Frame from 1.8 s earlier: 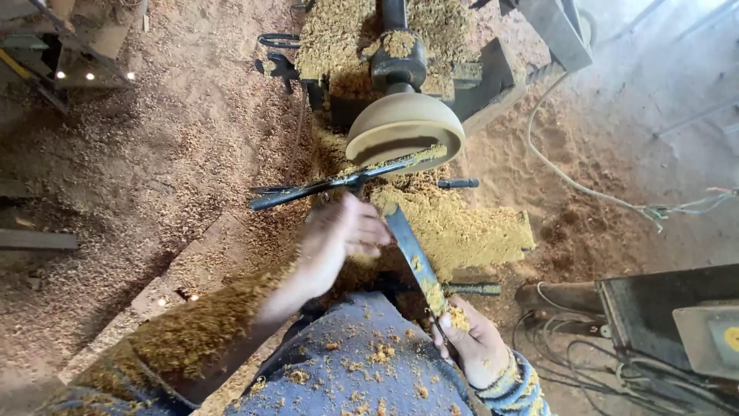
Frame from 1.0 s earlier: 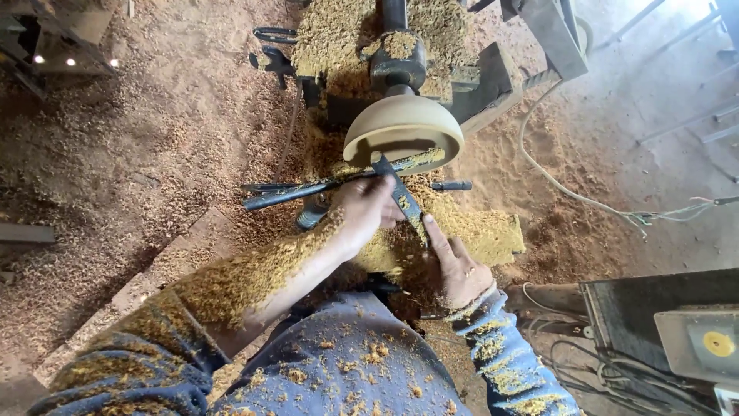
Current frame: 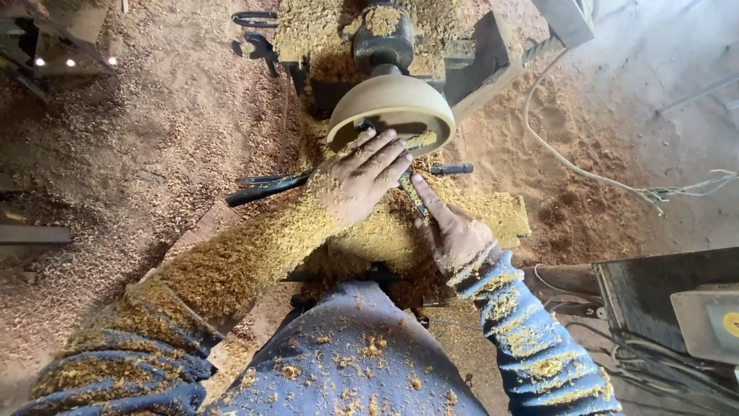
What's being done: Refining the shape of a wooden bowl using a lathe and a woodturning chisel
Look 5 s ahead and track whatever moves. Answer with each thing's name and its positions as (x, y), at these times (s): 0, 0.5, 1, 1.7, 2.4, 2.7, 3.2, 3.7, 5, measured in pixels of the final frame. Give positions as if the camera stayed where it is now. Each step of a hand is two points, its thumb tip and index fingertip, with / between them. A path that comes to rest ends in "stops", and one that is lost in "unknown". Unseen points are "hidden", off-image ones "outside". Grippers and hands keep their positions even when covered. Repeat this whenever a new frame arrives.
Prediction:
flat metal woodturning chisel: (410, 191) (410, 187) (409, 186) (413, 184) (422, 183) (421, 182) (419, 180) (419, 174) (429, 171)
left hand: (397, 183)/(410, 155) (402, 174)/(410, 145) (417, 206)/(413, 156) (418, 183)/(420, 151) (408, 177)/(424, 151) (398, 176)/(421, 152) (394, 174)/(410, 153) (401, 191)/(413, 157) (395, 179)/(420, 151)
right hand: (421, 250)/(445, 191) (428, 222)/(417, 174) (415, 214)/(421, 161) (420, 212)/(423, 162) (434, 221)/(437, 166) (435, 223)/(433, 169) (446, 212)/(423, 166) (435, 202)/(421, 159) (454, 200)/(433, 156)

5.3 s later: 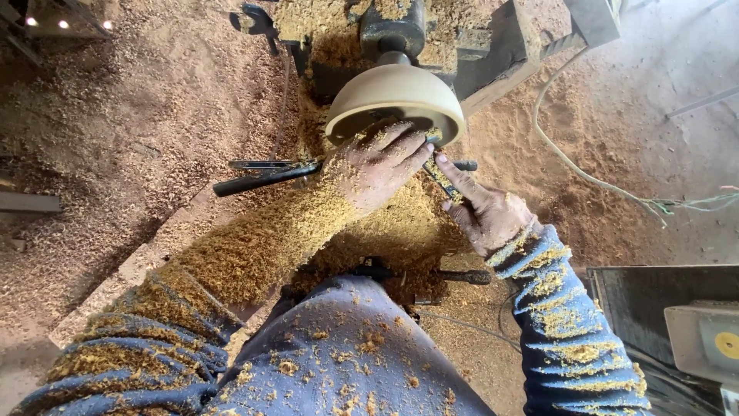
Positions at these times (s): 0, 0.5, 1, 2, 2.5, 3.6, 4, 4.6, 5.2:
flat metal woodturning chisel: (435, 172) (436, 178) (431, 224) (372, 225) (354, 210) (347, 211) (347, 213) (351, 219) (376, 219)
left hand: (400, 174)/(428, 149) (395, 171)/(432, 152) (403, 197)/(414, 162) (365, 229)/(400, 203) (352, 204)/(388, 187) (354, 195)/(372, 183) (354, 193)/(371, 184) (352, 201)/(373, 190) (362, 205)/(390, 194)
right hand: (451, 205)/(444, 159) (450, 210)/(445, 162) (434, 265)/(436, 222) (357, 255)/(390, 206) (333, 243)/(368, 195) (327, 235)/(362, 185) (330, 243)/(363, 192) (339, 261)/(366, 206) (390, 249)/(380, 237)

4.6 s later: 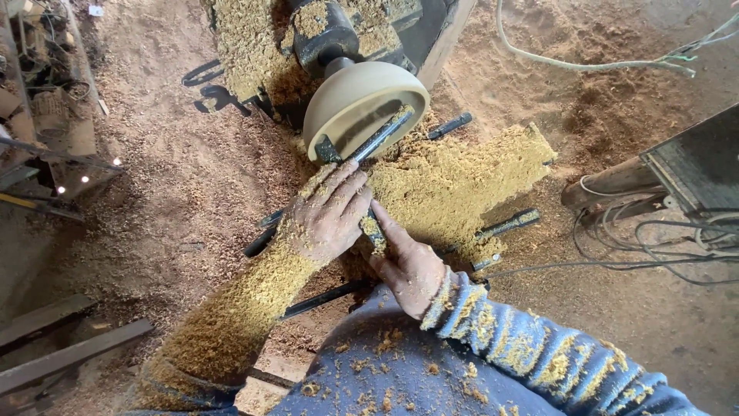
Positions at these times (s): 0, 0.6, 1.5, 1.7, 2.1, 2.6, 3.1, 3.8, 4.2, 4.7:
flat metal woodturning chisel: (367, 222) (390, 210) (388, 206) (386, 205) (382, 206) (378, 205) (375, 205) (371, 206) stops
left hand: (360, 206)/(371, 187) (370, 204)/(388, 183) (369, 198)/(384, 176) (366, 198)/(384, 175) (364, 198)/(382, 176) (358, 194)/(375, 172) (344, 181)/(369, 155) (371, 184)/(369, 158) (361, 196)/(376, 171) (355, 179)/(368, 165)
right hand: (376, 263)/(375, 204) (416, 231)/(404, 225) (410, 224)/(409, 243) (408, 224)/(405, 241) (400, 225)/(400, 248) (394, 222)/(395, 247) (386, 222)/(388, 248) (382, 226)/(378, 236) (382, 215)/(394, 207) (380, 223)/(389, 216)

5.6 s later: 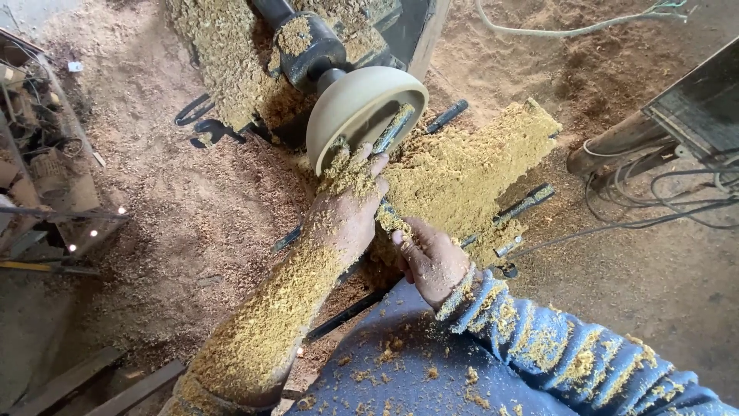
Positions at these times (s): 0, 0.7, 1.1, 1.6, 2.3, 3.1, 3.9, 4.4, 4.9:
flat metal woodturning chisel: (386, 216) (419, 202) (438, 193) (419, 179) (419, 161) (419, 151) stops
left hand: (376, 201)/(389, 180) (393, 193)/(408, 160) (397, 217)/(389, 184) (380, 167)/(396, 172) (376, 154)/(408, 158) (377, 150)/(409, 157) (379, 148)/(414, 154) (374, 149)/(414, 152) (374, 147)/(416, 147)
right hand: (393, 233)/(390, 228) (424, 233)/(435, 213) (459, 215)/(469, 177) (450, 205)/(429, 164) (447, 181)/(411, 144) (444, 173)/(416, 137) (443, 164)/(418, 122) (441, 168)/(418, 127) (436, 167)/(407, 132)

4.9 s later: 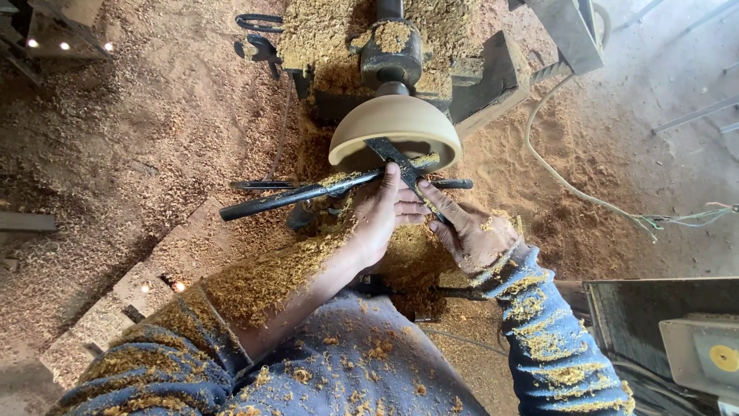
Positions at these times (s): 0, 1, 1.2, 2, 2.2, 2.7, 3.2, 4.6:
flat metal woodturning chisel: (421, 195) (442, 195) (443, 195) (435, 194) (430, 192) (422, 193) (422, 193) (444, 198)
left hand: (388, 166)/(417, 191) (415, 169)/(435, 191) (415, 169)/(435, 191) (405, 165)/(427, 188) (401, 162)/(420, 189) (392, 168)/(415, 191) (391, 169)/(417, 193) (418, 171)/(435, 194)
right hand: (425, 217)/(423, 174) (452, 224)/(452, 182) (453, 225)/(453, 181) (449, 223)/(443, 181) (440, 220)/(436, 177) (430, 222)/(428, 179) (431, 222)/(431, 177) (451, 223)/(449, 185)

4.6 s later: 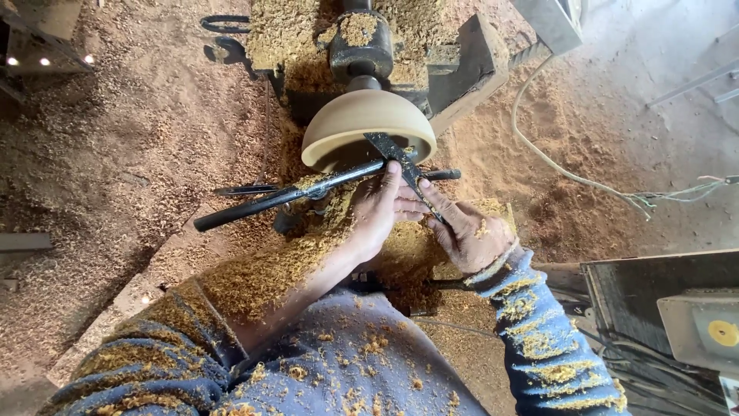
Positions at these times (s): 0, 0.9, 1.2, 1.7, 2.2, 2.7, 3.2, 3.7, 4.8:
flat metal woodturning chisel: (423, 193) (389, 288) (371, 337) (298, 352) (299, 373) (339, 376) (332, 271) (336, 245) (337, 240)
left hand: (394, 167)/(416, 190) (336, 268)/(346, 260) (359, 367)/(370, 345) (261, 300)/(268, 309) (289, 327)/(284, 332) (350, 344)/(356, 340) (334, 247)/(370, 247) (358, 230)/(367, 217) (354, 221)/(360, 211)
right hand: (430, 219)/(425, 180) (399, 332)/(411, 286) (377, 359)/(385, 312) (310, 384)/(318, 340) (321, 403)/(329, 391) (346, 415)/(353, 363) (302, 302)/(348, 262) (320, 251)/(361, 222) (322, 244)/(359, 212)

